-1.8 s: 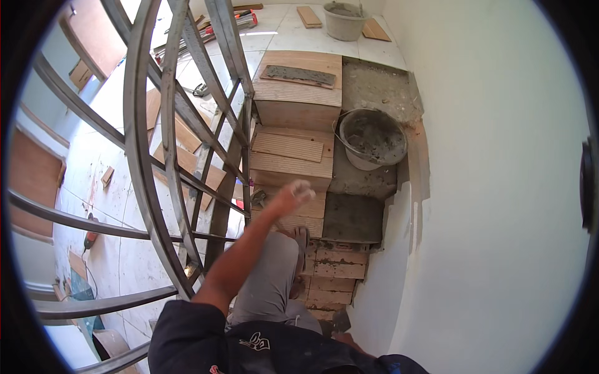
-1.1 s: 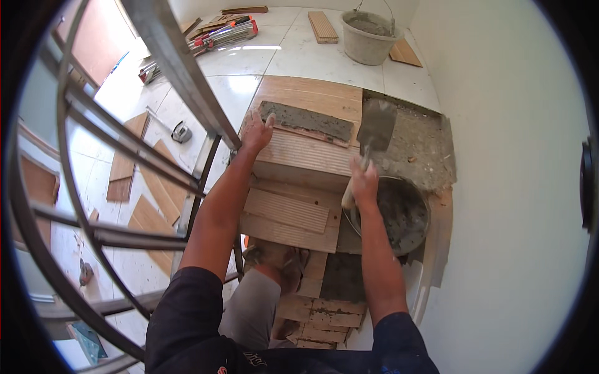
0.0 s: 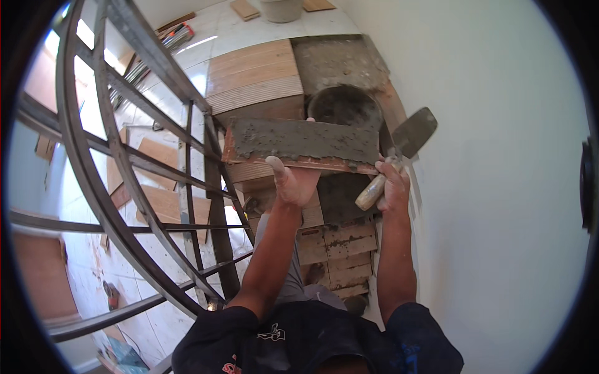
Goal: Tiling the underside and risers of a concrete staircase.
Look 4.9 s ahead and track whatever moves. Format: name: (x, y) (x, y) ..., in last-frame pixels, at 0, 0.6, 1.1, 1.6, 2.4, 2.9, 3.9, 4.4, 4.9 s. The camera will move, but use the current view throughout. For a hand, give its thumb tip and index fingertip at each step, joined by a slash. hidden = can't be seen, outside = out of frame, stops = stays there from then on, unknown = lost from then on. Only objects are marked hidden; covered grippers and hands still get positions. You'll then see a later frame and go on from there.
mortar-coated rectangular tile: (303, 145) (301, 158) (306, 152) (313, 145) (315, 135) (311, 131) (346, 139) (340, 132) (347, 135)
steel trowel with wooden handle: (402, 148) (396, 179) (385, 177) (411, 165) (370, 121) (350, 123) (373, 132) (386, 104) (384, 110)
left hand: (264, 158)/(295, 120) (284, 149)/(321, 130) (299, 139)/(328, 135) (290, 139)/(325, 135) (304, 129)/(328, 140) (302, 128)/(328, 136) (325, 130)/(352, 141) (319, 123)/(338, 135) (338, 129)/(347, 141)
right hand: (379, 162)/(384, 156) (396, 216)/(409, 215) (394, 205)/(408, 200) (406, 192)/(416, 190) (391, 131)/(392, 131) (369, 136)/(370, 133) (376, 157)/(380, 145) (392, 130)/(394, 129) (406, 114)/(410, 115)

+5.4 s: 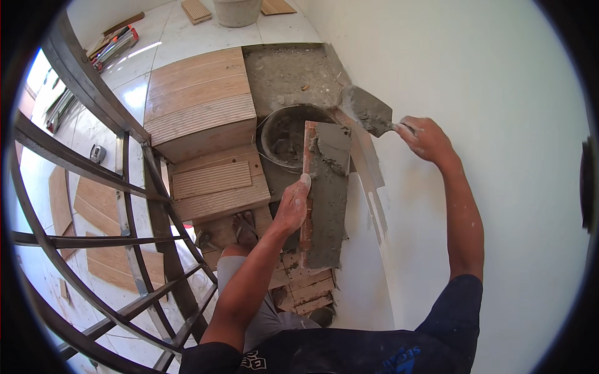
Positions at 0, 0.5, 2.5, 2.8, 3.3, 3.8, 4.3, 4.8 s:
mortar-coated rectangular tile: (326, 193) (323, 202) (252, 168) (253, 171) (268, 179) (300, 181) (299, 182) (305, 199)
steel trowel with wooden handle: (376, 117) (355, 190) (313, 155) (307, 152) (322, 142) (335, 193) (385, 164) (339, 178)
left hand: (304, 176)/(307, 194) (301, 174)/(307, 192) (217, 151)/(241, 158) (215, 158)/(238, 159) (227, 158)/(247, 159) (260, 152)/(282, 161) (265, 151)/(284, 163) (277, 161)/(296, 176)
right hand: (397, 131)/(404, 135) (386, 194)/(391, 196) (335, 161)/(336, 160) (328, 166)/(330, 158) (333, 168)/(330, 167) (333, 204)/(336, 192) (387, 198)/(390, 195) (366, 187)/(380, 182)

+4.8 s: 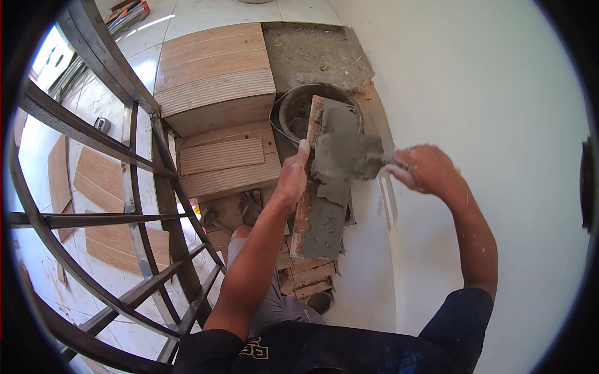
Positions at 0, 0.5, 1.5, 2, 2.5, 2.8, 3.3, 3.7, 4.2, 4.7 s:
mortar-coated rectangular tile: (327, 179) (331, 182) (337, 181) (340, 183) (342, 185) (345, 185) (344, 185) (342, 181) (329, 170) (338, 183)
steel trowel with wooden handle: (363, 159) (371, 141) (376, 132) (373, 170) (386, 147) (396, 126) (393, 145) (398, 143) (377, 218) (384, 139)
left hand: (302, 137)/(317, 154) (309, 145)/(324, 159) (311, 148)/(326, 171) (316, 147)/(328, 167) (319, 149)/(334, 172) (320, 150)/(335, 171) (319, 151)/(337, 168) (316, 150)/(331, 160) (296, 140)/(317, 148) (309, 148)/(331, 160)
right hand: (391, 170)/(403, 166) (395, 155)/(409, 166) (400, 143)/(414, 145) (397, 184)/(411, 187) (408, 164)/(421, 163) (417, 147)/(427, 153) (408, 165)/(413, 179) (415, 162)/(419, 178) (397, 228)/(407, 230) (408, 155)/(421, 156)

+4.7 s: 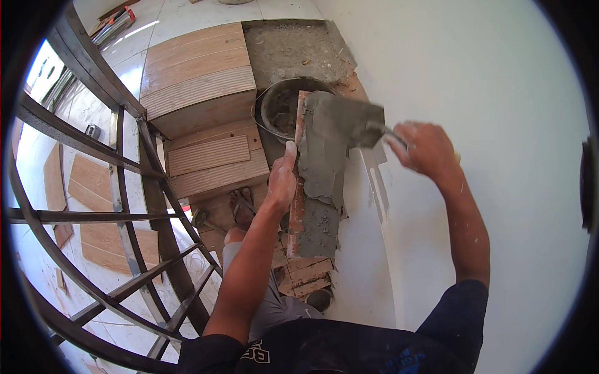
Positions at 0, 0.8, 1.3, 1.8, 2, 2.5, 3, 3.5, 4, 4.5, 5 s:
mortar-coated rectangular tile: (319, 174) (318, 171) (318, 175) (315, 175) (304, 171) (255, 146) (236, 136) (244, 141) (270, 144) (285, 145) (298, 152)
steel trowel with wooden handle: (363, 125) (349, 209) (346, 193) (346, 212) (368, 208) (335, 110) (312, 126) (300, 123) (334, 151) (376, 164) (349, 178)
left hand: (286, 139)/(311, 151) (287, 140)/(305, 148) (289, 142)/(305, 150) (279, 140)/(303, 148) (266, 139)/(290, 144) (219, 125)/(242, 132) (203, 119)/(229, 130) (206, 126)/(233, 126) (219, 129)/(245, 124) (238, 128)/(264, 125) (261, 123)/(283, 136)
right hand: (390, 140)/(404, 141) (375, 217)/(392, 221) (374, 204)/(391, 217) (372, 221)/(387, 219) (387, 219)/(400, 220) (358, 137)/(360, 129) (324, 133)/(325, 134) (320, 137)/(325, 134) (335, 185)/(342, 169) (378, 195)/(382, 184) (384, 189)/(392, 183)

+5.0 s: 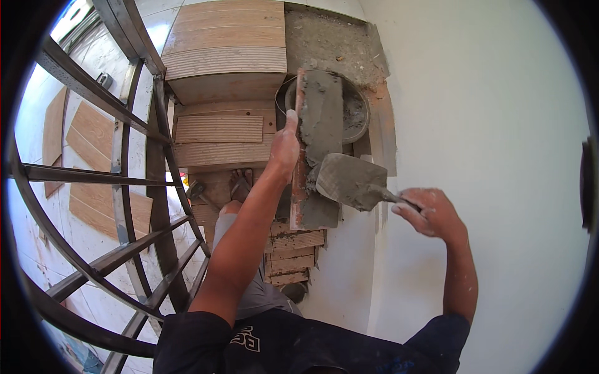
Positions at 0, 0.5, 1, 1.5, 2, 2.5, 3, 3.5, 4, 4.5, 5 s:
mortar-coated rectangular tile: (317, 148) (325, 165) (319, 160) (315, 163) (310, 159) (312, 164) (306, 157) (310, 161) (311, 162) (315, 161) (312, 157)
steel trowel with wooden handle: (365, 187) (376, 145) (344, 221) (343, 237) (343, 250) (361, 224) (358, 246) (370, 230) (366, 197) (363, 208) (361, 198)
left hand: (287, 110)/(305, 127) (309, 123)/(319, 149) (295, 117)/(307, 146) (290, 122)/(297, 141) (283, 119)/(299, 135) (284, 120)/(298, 137) (280, 117)/(290, 131) (280, 122)/(300, 128) (284, 120)/(306, 128) (292, 118)/(312, 128) (286, 116)/(301, 143)
right hand: (397, 206)/(404, 201) (401, 163)/(406, 177) (380, 222)/(390, 240) (375, 247)/(385, 254) (367, 273)/(373, 270) (391, 245)/(398, 240) (389, 258)/(393, 267) (394, 246)/(395, 256) (385, 214)/(386, 226) (386, 220)/(389, 232) (391, 210)/(387, 227)

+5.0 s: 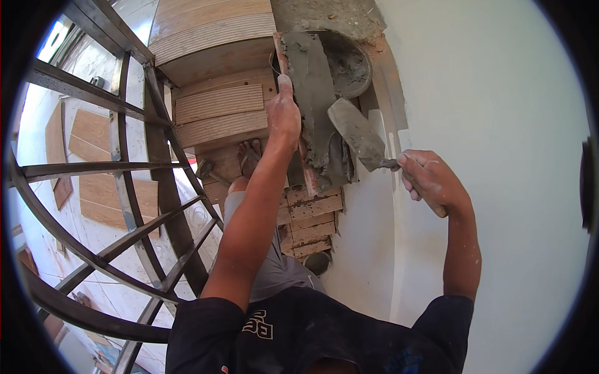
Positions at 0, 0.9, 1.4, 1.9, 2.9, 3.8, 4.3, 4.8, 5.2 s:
mortar-coated rectangular tile: (314, 112) (297, 110) (320, 123) (325, 123) (318, 127) (332, 126) (324, 130) (335, 142) (340, 136)
steel trowel with wooden handle: (370, 148) (354, 207) (369, 198) (362, 163) (358, 185) (376, 165) (380, 190) (402, 102) (399, 100)
left hand: (279, 74)/(300, 100) (252, 83)/(277, 88) (287, 81)/(308, 98) (300, 84)/(314, 112) (282, 88)/(300, 105) (305, 92)/(321, 108) (291, 90)/(316, 98) (313, 100)/(336, 111) (320, 103)/(330, 118)
right hand: (403, 158)/(402, 178) (376, 230)/(376, 228) (402, 216)/(411, 206) (397, 178)/(409, 175) (388, 203)/(399, 197) (408, 167)/(425, 183) (401, 212)/(405, 213) (419, 126)/(425, 133) (431, 108)/(436, 128)

